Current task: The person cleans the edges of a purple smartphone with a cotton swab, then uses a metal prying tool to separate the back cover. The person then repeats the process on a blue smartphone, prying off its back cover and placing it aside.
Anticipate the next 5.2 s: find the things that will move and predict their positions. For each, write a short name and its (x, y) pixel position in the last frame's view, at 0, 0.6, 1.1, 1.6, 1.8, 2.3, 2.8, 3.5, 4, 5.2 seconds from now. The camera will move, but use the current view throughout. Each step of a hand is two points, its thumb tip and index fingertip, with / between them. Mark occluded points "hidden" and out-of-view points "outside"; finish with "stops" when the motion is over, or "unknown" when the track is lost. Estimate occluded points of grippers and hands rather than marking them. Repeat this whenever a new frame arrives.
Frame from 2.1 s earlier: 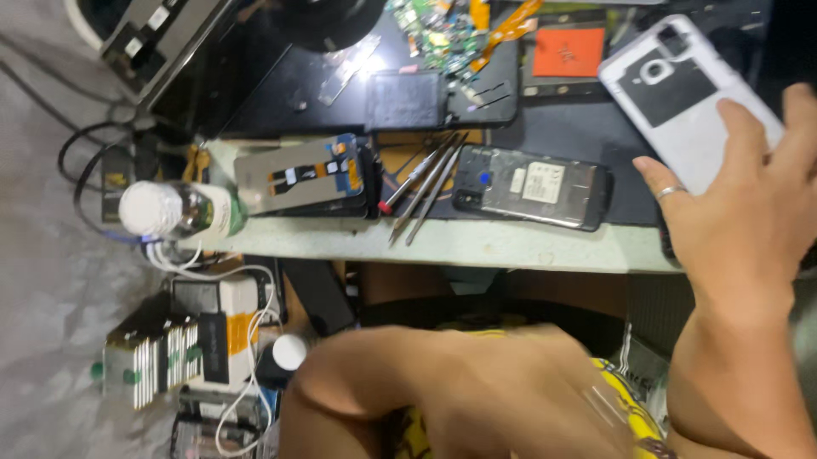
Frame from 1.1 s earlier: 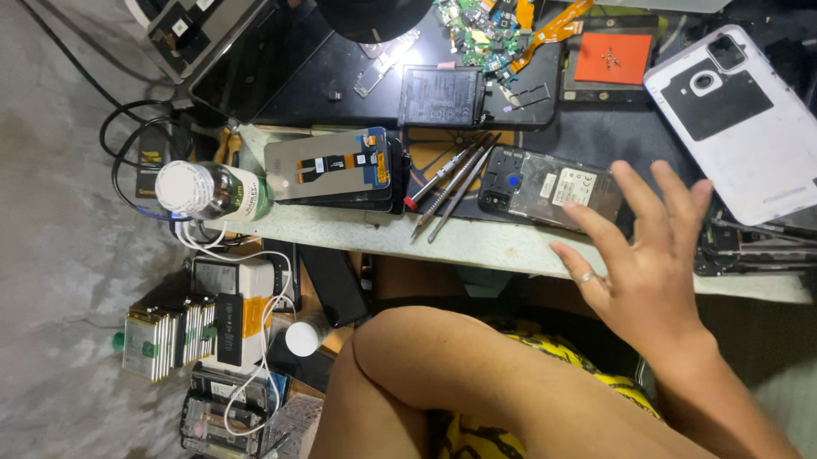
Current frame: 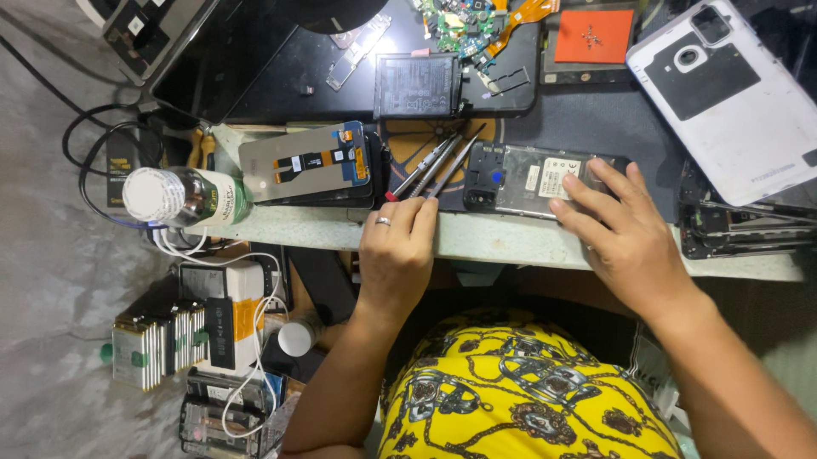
red-capped precision screwdriver: (420, 170) (433, 163) (431, 164) (418, 172) (418, 171) (422, 179) (450, 268) (395, 221) (489, 146) (537, 142)
left hand: (428, 219)/(432, 198) (422, 207)/(428, 192) (420, 208)/(432, 181) (376, 212)/(383, 195) (384, 217)/(385, 203) (413, 202)/(413, 180) (443, 279)/(431, 251) (399, 227)/(348, 203) (499, 156)/(480, 141) (524, 155)/(536, 126)
right hand: (580, 232)/(556, 205) (575, 230)/(536, 216) (525, 229)/(502, 207) (449, 215)/(436, 173) (448, 215)/(437, 173) (450, 218)/(441, 177) (502, 251)/(494, 234) (490, 228)/(500, 165) (534, 228)/(570, 180) (553, 225)/(566, 211)

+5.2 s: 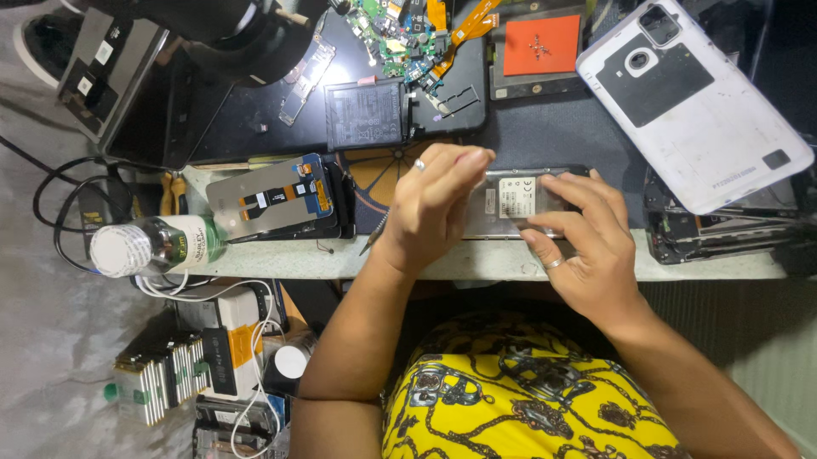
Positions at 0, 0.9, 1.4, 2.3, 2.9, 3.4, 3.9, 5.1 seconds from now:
red-capped precision screwdriver: (470, 172) (464, 171) (466, 172) (463, 169) (461, 154) (434, 144) (434, 154) (443, 162)
left hand: (478, 172)/(474, 150) (495, 162)/(496, 137) (494, 163)/(495, 137) (491, 164)/(489, 138) (476, 155)/(458, 115) (456, 152)/(415, 115) (451, 153)/(422, 125) (455, 164)/(436, 138)
right hand: (523, 235)/(535, 221) (523, 231)/(535, 216) (522, 232)/(534, 214) (518, 237)/(530, 217) (517, 234)/(529, 216) (523, 221)/(530, 206) (484, 176)/(495, 173) (514, 191)/(524, 185)

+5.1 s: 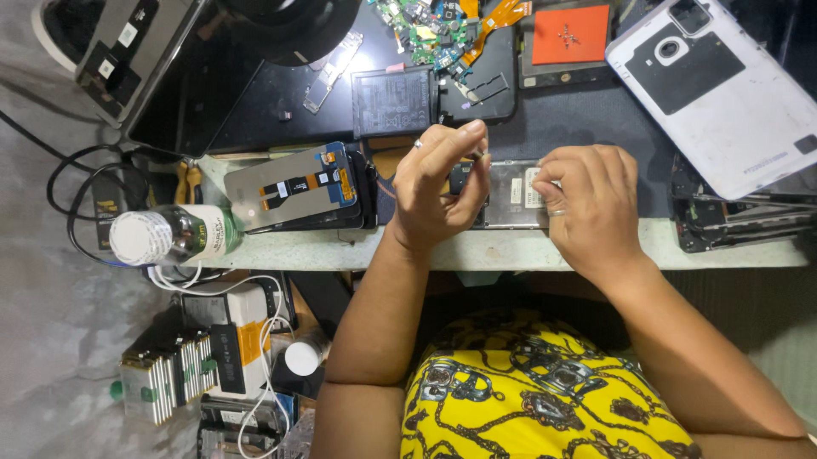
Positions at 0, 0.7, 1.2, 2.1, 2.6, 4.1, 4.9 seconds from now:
left hand: (484, 152)/(475, 122) (484, 156)/(482, 124) (481, 156)/(481, 124) (487, 166)/(499, 144) (491, 157)/(494, 131) (484, 156)/(489, 137) (490, 156)/(485, 135)
right hand: (537, 181)/(547, 176) (539, 176)/(550, 174) (540, 176)/(552, 175) (540, 176)/(550, 174) (540, 173)/(551, 170) (491, 174)/(488, 155) (496, 173)/(493, 160)

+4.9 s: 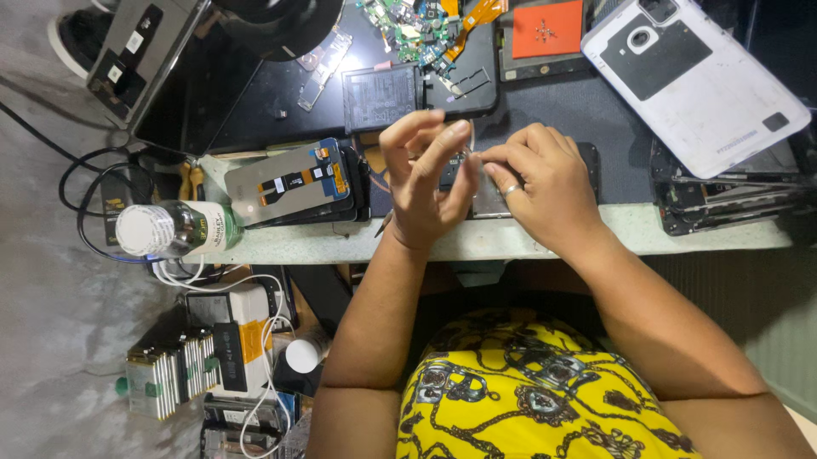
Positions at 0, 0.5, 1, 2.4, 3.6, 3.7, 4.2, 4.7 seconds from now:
red-capped precision screwdriver: (465, 147) (432, 142) (442, 142) (453, 144) (447, 143) (442, 143) (443, 139) (479, 141)
left hand: (469, 147)/(457, 124) (450, 144)/(406, 117) (456, 138)/(420, 114) (466, 141)/(437, 121) (462, 144)/(426, 119) (462, 146)/(420, 119) (462, 145)/(415, 113) (490, 147)/(458, 119)
right hand: (475, 162)/(472, 150) (480, 171)/(481, 153) (478, 171)/(481, 157) (479, 173)/(480, 157) (479, 172)/(481, 158) (479, 172)/(482, 158) (483, 159)/(487, 153) (524, 191)/(536, 160)

